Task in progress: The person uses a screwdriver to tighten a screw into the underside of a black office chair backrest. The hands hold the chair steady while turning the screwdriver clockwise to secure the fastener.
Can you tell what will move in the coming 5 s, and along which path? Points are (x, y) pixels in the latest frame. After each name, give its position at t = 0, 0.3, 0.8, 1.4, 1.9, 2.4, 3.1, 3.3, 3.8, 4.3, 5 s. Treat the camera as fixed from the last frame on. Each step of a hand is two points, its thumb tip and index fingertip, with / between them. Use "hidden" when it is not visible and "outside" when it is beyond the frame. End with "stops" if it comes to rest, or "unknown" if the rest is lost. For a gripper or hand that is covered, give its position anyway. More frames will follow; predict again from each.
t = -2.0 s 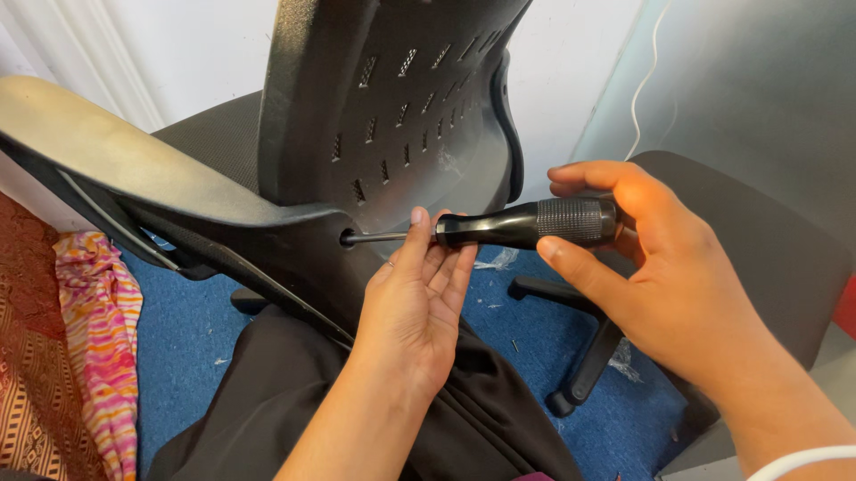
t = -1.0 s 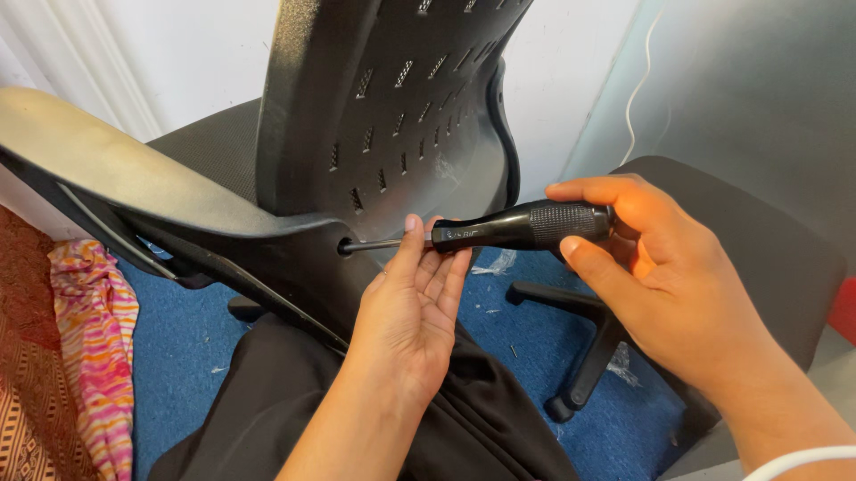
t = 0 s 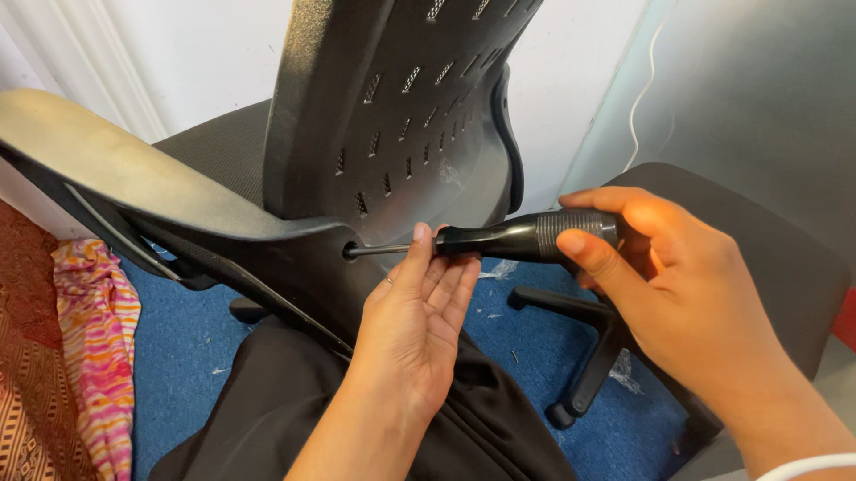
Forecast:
right hand: (565, 238)/(565, 209) (583, 215)/(586, 260) (549, 253)/(565, 240) (555, 294)/(554, 233) (560, 227)/(566, 237) (569, 233)/(578, 241) (562, 260)/(562, 221) (574, 221)/(575, 249) (562, 291)/(563, 234) (560, 241)/(564, 240) (566, 203)/(582, 237)

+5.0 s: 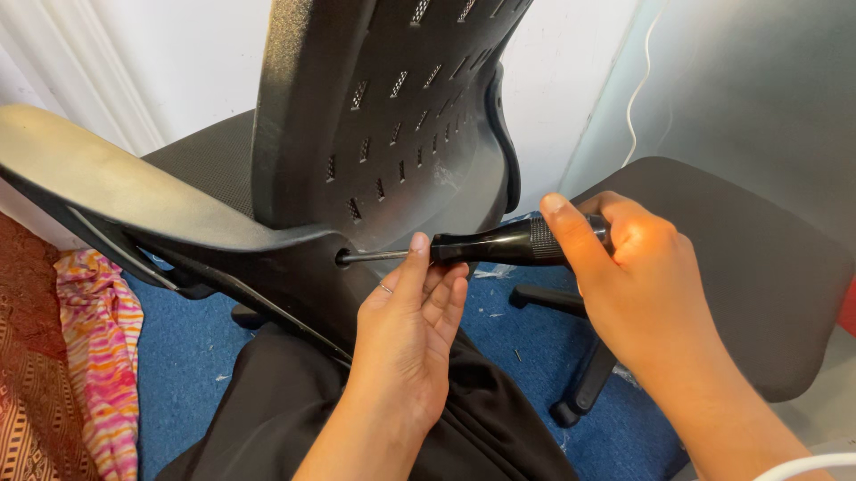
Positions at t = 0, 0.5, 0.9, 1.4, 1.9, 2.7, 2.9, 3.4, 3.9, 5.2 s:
black-handled screwdriver: (500, 243) (497, 237) (501, 246) (498, 245) (500, 245) (497, 255) (501, 273) (517, 323) (514, 345) (481, 363)
left hand: (417, 237)/(438, 256) (414, 236)/(432, 253) (416, 237)/(436, 253) (411, 236)/(431, 251) (415, 235)/(434, 250) (407, 243)/(434, 257) (417, 254)/(444, 268) (388, 285)/(413, 304) (306, 268)/(260, 262) (330, 297)/(325, 288)
right hand: (554, 206)/(573, 239) (560, 252)/(552, 204) (567, 201)/(571, 243) (551, 263)/(545, 215) (553, 211)/(562, 211) (552, 201)/(566, 257) (515, 297)/(560, 265) (555, 344)/(548, 342) (540, 366)/(547, 367) (496, 377)/(512, 375)

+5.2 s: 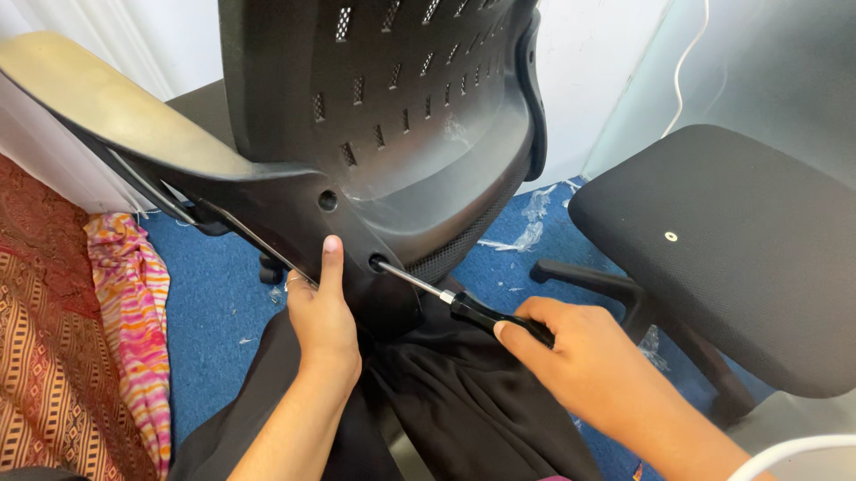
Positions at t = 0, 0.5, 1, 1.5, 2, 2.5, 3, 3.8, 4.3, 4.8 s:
black-handled screwdriver: (483, 315) (519, 313) (521, 328) (523, 315) (518, 319) (523, 256) (523, 273) (527, 262) (522, 268) (526, 274)
left hand: (328, 243)/(326, 239) (338, 242)/(333, 261) (360, 260)/(365, 274) (462, 278)/(485, 281) (454, 273)/(475, 294) (439, 247)/(458, 255) (431, 245)/(455, 260) (424, 250)/(456, 263) (422, 253)/(446, 269) (437, 262)/(462, 268)
right hand: (497, 328)/(516, 330) (552, 333)/(564, 343) (547, 312)/(547, 360) (563, 308)/(545, 334) (553, 353)/(562, 328) (584, 285)/(593, 233) (574, 267)/(606, 280) (588, 220)/(603, 238) (588, 305)/(577, 236) (574, 261)/(586, 239)

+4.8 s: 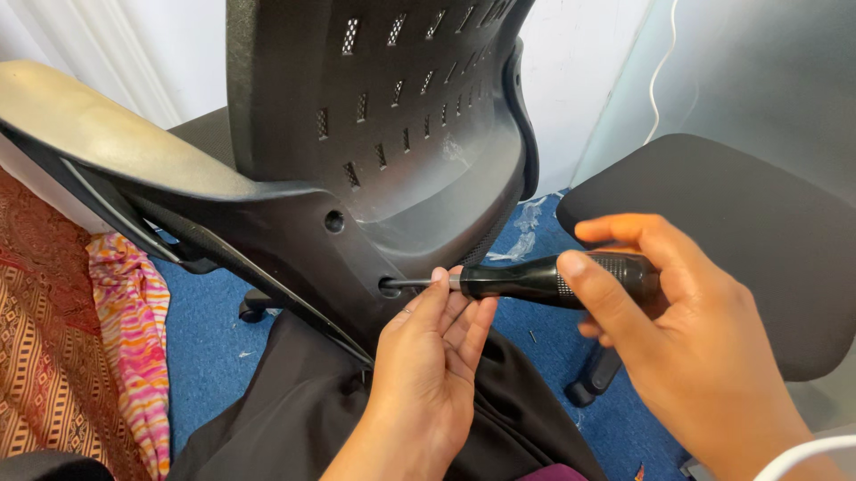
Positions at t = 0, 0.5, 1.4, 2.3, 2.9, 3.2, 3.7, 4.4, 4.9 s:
black-handled screwdriver: (526, 281) (527, 279) (529, 279) (520, 253) (523, 245) (523, 247) (518, 239) (514, 242) (509, 237)
left hand: (437, 271)/(462, 276) (432, 267)/(463, 278) (432, 263)/(459, 277) (427, 256)/(447, 265) (444, 267)/(428, 278) (493, 279)/(475, 240) (485, 272)/(470, 226) (481, 274)/(467, 224) (475, 271)/(462, 226)
right hand: (574, 267)/(585, 245) (590, 295)/(589, 242) (592, 268)/(596, 255) (565, 225)/(576, 211) (564, 244)/(579, 204) (555, 240)/(582, 212) (567, 245)/(568, 190) (548, 252)/(578, 196) (554, 274)/(590, 164)

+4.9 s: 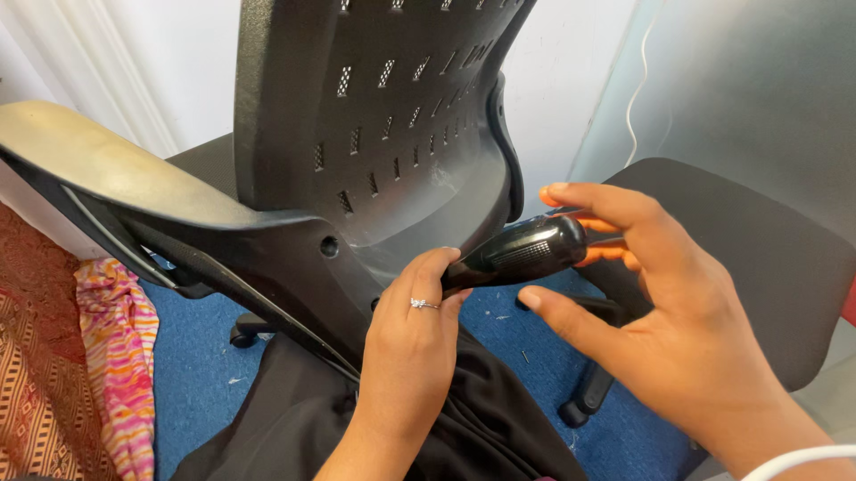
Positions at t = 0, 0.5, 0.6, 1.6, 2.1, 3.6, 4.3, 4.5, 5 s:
black-handled screwdriver: (492, 262) (493, 263) (493, 265) (493, 267) (487, 261) (496, 266) (501, 277) (504, 278) (496, 272)
left hand: (462, 294)/(449, 252) (465, 292)/(451, 246) (464, 294)/(454, 247) (469, 292)/(462, 253) (461, 289)/(453, 242) (475, 300)/(461, 244) (476, 302)/(466, 248) (485, 307)/(472, 255) (475, 298)/(464, 250)
right hand: (533, 297)/(561, 197) (525, 266)/(566, 223) (526, 252)/(575, 235) (521, 253)/(539, 194) (531, 280)/(548, 223) (535, 266)/(555, 229) (537, 309)/(540, 232) (549, 271)/(583, 278) (556, 308)/(539, 230)

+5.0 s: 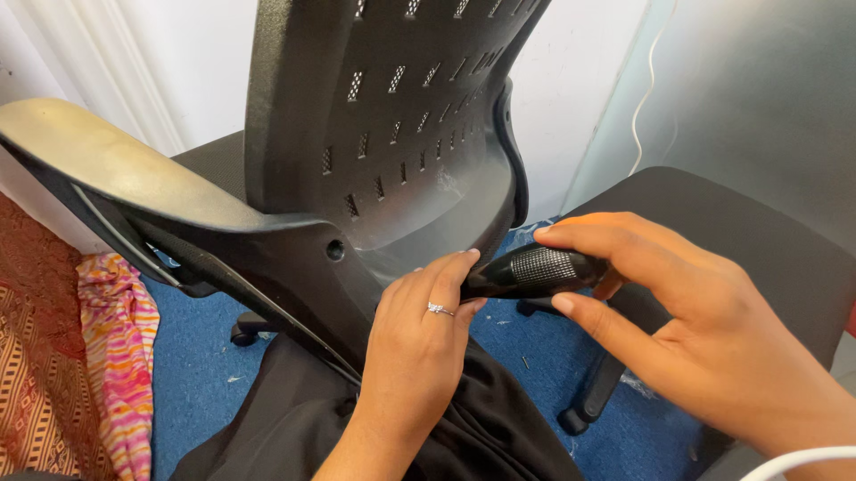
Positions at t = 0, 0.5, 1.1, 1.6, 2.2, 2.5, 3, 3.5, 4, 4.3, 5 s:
black-handled screwdriver: (503, 275) (500, 274) (504, 274) (500, 270) (503, 284) (496, 275) (501, 267) (493, 257) (500, 267) (503, 271) (497, 266)
right hand: (564, 313)/(548, 235) (541, 268)/(570, 261) (533, 264)/(568, 267) (522, 246)/(550, 209) (536, 260)/(570, 280) (507, 261)/(531, 227) (539, 270)/(558, 233) (513, 268)/(534, 186) (525, 248)/(559, 248) (531, 233)/(578, 265) (526, 238)/(554, 245)

